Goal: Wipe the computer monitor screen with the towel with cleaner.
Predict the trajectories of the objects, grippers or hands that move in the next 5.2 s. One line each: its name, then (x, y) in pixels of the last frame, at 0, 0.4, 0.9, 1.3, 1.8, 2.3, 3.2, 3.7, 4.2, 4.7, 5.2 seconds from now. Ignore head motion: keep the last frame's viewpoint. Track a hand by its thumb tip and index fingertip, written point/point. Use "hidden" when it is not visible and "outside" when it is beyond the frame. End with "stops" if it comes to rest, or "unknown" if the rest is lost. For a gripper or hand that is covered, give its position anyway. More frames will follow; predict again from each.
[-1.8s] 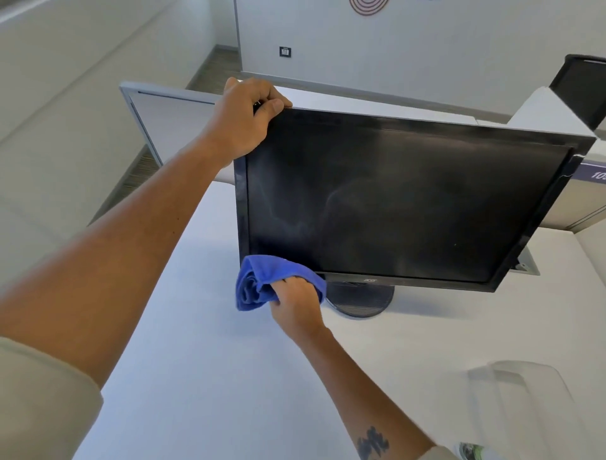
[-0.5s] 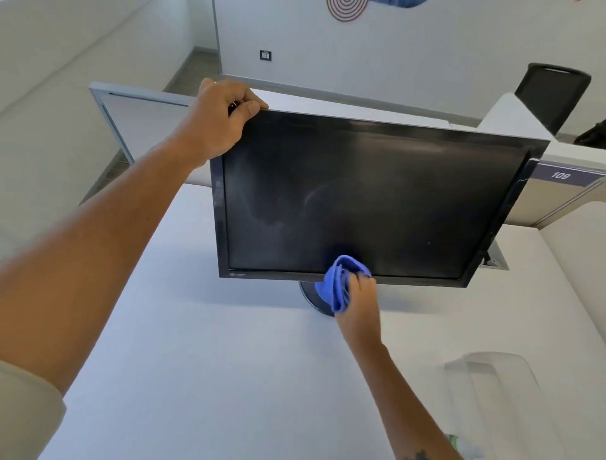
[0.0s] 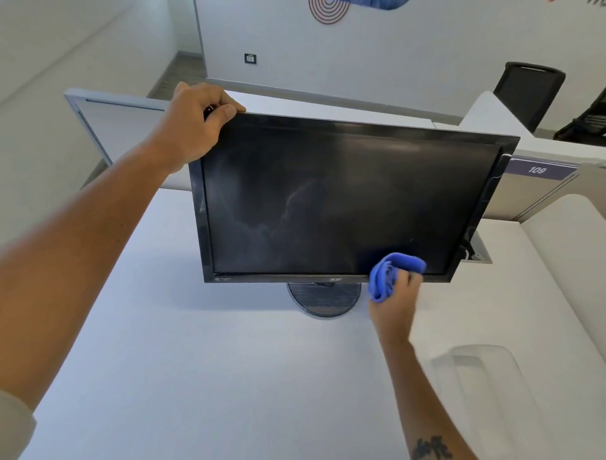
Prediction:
blue towel: (391, 273) (354, 283) (444, 271) (397, 272) (309, 250) (316, 206) (261, 161) (245, 200) (248, 256) (280, 264) (315, 231)
left hand: (229, 107)/(242, 110) (228, 109)/(242, 113) (229, 110)/(240, 113) (226, 110)/(238, 110) (227, 110)/(239, 111) (227, 110)/(240, 112) (229, 108)/(241, 113) (206, 62)/(248, 116) (198, 64)/(245, 117) (205, 64)/(247, 116) (208, 64)/(248, 114)
right hand: (375, 297)/(390, 276) (347, 298)/(361, 281) (419, 285)/(439, 281) (380, 279)/(386, 285) (317, 271)/(294, 252) (312, 241)/(292, 207) (266, 191)/(234, 168) (249, 215)/(213, 216) (245, 282)/(228, 277) (287, 292)/(274, 286) (322, 246)/(292, 223)

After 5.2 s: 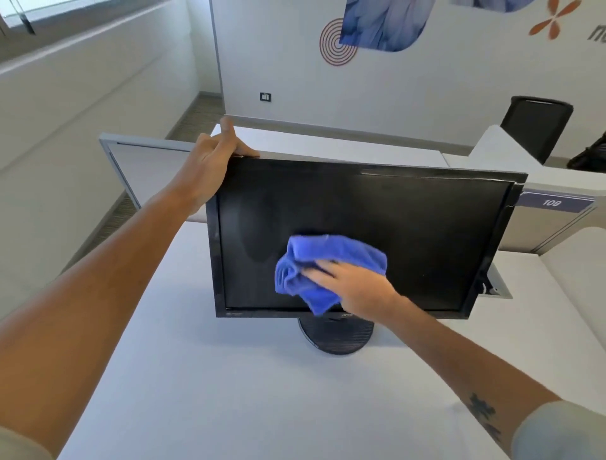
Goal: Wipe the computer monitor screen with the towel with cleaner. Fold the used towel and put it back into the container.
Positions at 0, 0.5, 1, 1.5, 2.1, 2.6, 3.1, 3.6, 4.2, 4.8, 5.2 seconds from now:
blue towel: (327, 267) (384, 202) (284, 215) (454, 176) (484, 251) (430, 306) (327, 314) (265, 313) (332, 352) (404, 417) (457, 450)
left hand: (229, 118)/(264, 159) (234, 114)/(270, 153) (237, 115)/(269, 154) (233, 117)/(265, 151) (236, 118)/(267, 154) (238, 125)/(267, 156) (238, 120)/(267, 156) (241, 122)/(266, 158) (280, 220)/(263, 187) (388, 402)/(374, 378) (448, 442)/(435, 418)
right hand: (333, 281)/(303, 259) (377, 222)/(376, 189) (287, 243)/(281, 200) (428, 193)/(468, 162) (457, 274)/(495, 248) (400, 321)/(423, 308) (319, 336)/(337, 302) (270, 332)/(276, 308) (372, 327)/(333, 326) (396, 417)/(384, 389) (464, 441)/(446, 418)

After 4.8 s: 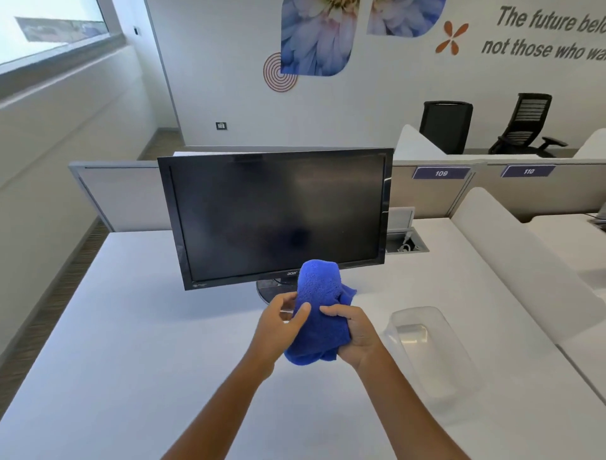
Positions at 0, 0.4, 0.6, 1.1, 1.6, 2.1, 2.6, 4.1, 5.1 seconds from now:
blue towel: (320, 312) (357, 325) (373, 326) (420, 329) (429, 343) (421, 352) (416, 353) (424, 360) (424, 360)
small cleaner spray bottle: (393, 383) (393, 383) (393, 383) (393, 383) (393, 383) (393, 383) (393, 383) (419, 335) (429, 323)
left hand: (306, 301)/(300, 294) (350, 321)/(344, 312) (374, 328)/(362, 310) (410, 319)/(384, 297) (412, 335)/(409, 294) (403, 343)/(409, 320) (398, 335)/(391, 312) (318, 420)/(299, 364) (318, 420)/(296, 364)
right hand: (313, 310)/(310, 303) (358, 316)/(351, 310) (380, 312)/(373, 302) (429, 338)/(422, 330) (436, 358)/(444, 334) (430, 369)/(427, 349) (423, 362)/(431, 350) (421, 339)/(419, 333) (437, 326)/(432, 312)

